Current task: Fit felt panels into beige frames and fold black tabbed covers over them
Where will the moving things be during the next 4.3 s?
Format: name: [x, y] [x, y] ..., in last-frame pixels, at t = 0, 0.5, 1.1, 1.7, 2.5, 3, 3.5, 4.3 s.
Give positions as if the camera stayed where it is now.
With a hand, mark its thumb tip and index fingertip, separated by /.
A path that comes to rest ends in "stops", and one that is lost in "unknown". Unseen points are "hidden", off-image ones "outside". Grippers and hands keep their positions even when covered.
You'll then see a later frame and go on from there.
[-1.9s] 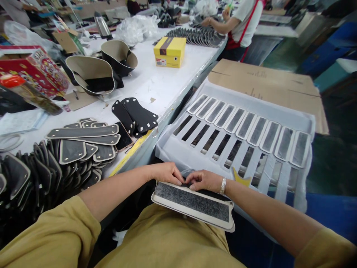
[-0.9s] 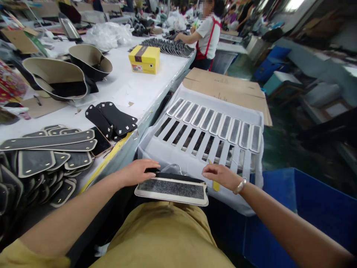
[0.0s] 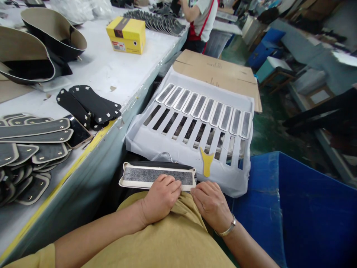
left hand: [180, 192]/[182, 190] [181, 193]/[180, 194] [180, 186]/[180, 189] [176, 189]/[178, 189] [166, 187]/[163, 190] [165, 187]/[163, 191] [153, 188]/[151, 191] [143, 187]/[141, 189]
right hand: [194, 192]/[193, 197] [192, 190]/[194, 199] [191, 189]/[196, 188] [189, 205]/[183, 192] [183, 201]/[177, 190] [176, 200]/[172, 189] [172, 200]/[168, 189] [164, 197]/[157, 186]

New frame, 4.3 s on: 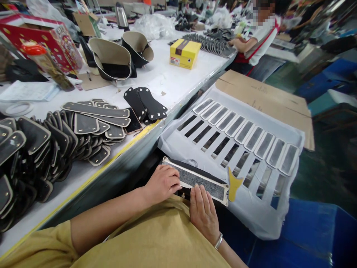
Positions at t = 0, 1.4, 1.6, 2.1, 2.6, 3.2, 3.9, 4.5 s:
left hand: [182, 186]/[178, 187] [162, 175]/[161, 176] [160, 173]/[160, 175] [160, 173]/[159, 174] [158, 174]/[161, 160] [166, 176]/[163, 156] [169, 181]/[168, 156] [169, 182]/[169, 158]
right hand: [196, 203]/[191, 190] [179, 194]/[175, 181] [177, 192]/[173, 179] [169, 185]/[165, 173] [163, 181]/[160, 166] [194, 200]/[188, 213] [177, 182]/[166, 202] [206, 191]/[192, 204]

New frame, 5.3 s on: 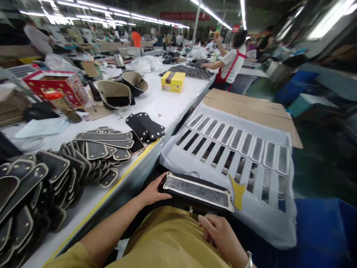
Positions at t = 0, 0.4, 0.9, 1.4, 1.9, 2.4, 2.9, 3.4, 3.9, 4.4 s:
black cover with beige-framed felt panel: [198, 194] [197, 190] [194, 190] [193, 191] [195, 190] [197, 190] [196, 193] [197, 193] [200, 182] [196, 185]
yellow forked plastic scraper: [238, 192] [238, 192] [238, 192] [238, 192] [237, 190] [241, 196] [245, 211] [237, 208] stops
left hand: [169, 196]/[167, 172] [167, 192]/[166, 172] [167, 198]/[166, 172] [181, 199]/[182, 178] [216, 211]/[216, 185] [227, 215]/[235, 192] [226, 218]/[236, 201] [224, 210]/[230, 181] [230, 178]/[235, 179] [225, 172]/[229, 177]
right hand: [198, 213]/[200, 229] [177, 197]/[169, 187] [180, 199]/[176, 187] [253, 202]/[251, 201] [238, 187]/[240, 191] [238, 195]/[238, 194] [252, 201]/[247, 210] [240, 193]/[241, 202] [240, 192]/[241, 201] [237, 190]/[239, 200]

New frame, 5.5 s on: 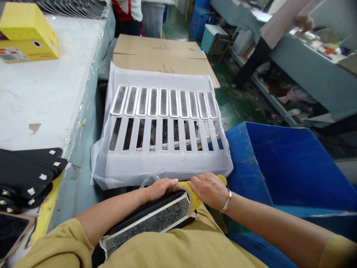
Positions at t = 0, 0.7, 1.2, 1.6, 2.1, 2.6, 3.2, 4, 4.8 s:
black cover with beige-framed felt panel: [148, 222] [147, 224] [146, 231] [151, 229] [149, 225] [151, 229] [155, 230] [153, 231] [152, 235]
yellow forked plastic scraper: [196, 194] [196, 197] [202, 215] [207, 201] [211, 208] [211, 216] [206, 208] [204, 210] [205, 212]
left hand: [177, 179]/[172, 194] [176, 187]/[173, 198] [179, 200]/[186, 188] [185, 198]/[189, 195] [198, 229]/[181, 187] [192, 218]/[184, 190] [188, 215]/[192, 190] [185, 213]/[192, 189] [204, 243]/[194, 198]
right hand: [189, 183]/[196, 187] [185, 185]/[192, 188] [192, 198]/[200, 204] [205, 188]/[207, 196] [213, 200]/[214, 207] [213, 229]/[214, 215] [207, 221]/[202, 202] [208, 224]/[199, 205] [207, 229]/[197, 208]

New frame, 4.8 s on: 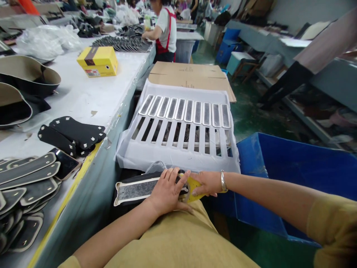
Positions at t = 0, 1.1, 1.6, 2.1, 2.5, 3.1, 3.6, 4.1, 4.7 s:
yellow forked plastic scraper: [195, 187] [193, 182] [193, 183] [195, 185] [196, 185] [198, 182] [213, 195] [207, 164] [203, 153]
left hand: [190, 210]/[188, 171] [189, 197]/[185, 166] [190, 197]/[184, 165] [187, 198]/[184, 162] [187, 199]/[185, 163] [184, 197]/[182, 161] [181, 195]/[179, 169] [181, 195]/[181, 171] [182, 196]/[180, 171]
right hand: [193, 196]/[191, 185] [192, 188]/[189, 181] [192, 190]/[192, 183] [190, 189]/[192, 183] [191, 188]/[193, 184] [193, 183]/[196, 181] [203, 188]/[201, 185] [198, 156]/[194, 156] [195, 148]/[192, 149]

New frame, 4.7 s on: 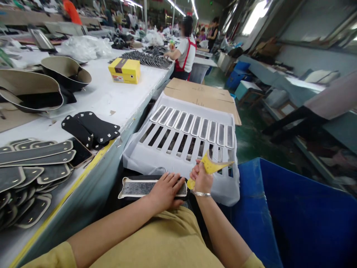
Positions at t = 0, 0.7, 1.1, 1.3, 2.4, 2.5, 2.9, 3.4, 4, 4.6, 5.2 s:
yellow forked plastic scraper: [209, 167] [205, 162] [204, 165] [206, 168] hidden hidden [166, 182] [146, 176] [137, 175] [131, 173] [129, 172]
left hand: [182, 204]/[184, 180] [182, 204]/[182, 178] [183, 206]/[182, 180] [183, 206]/[182, 179] [183, 207]/[186, 183] [175, 206]/[179, 181] [109, 176]/[126, 172] [113, 179]/[128, 176] [114, 182]/[129, 179] [103, 182]/[130, 174] [108, 182]/[127, 176]

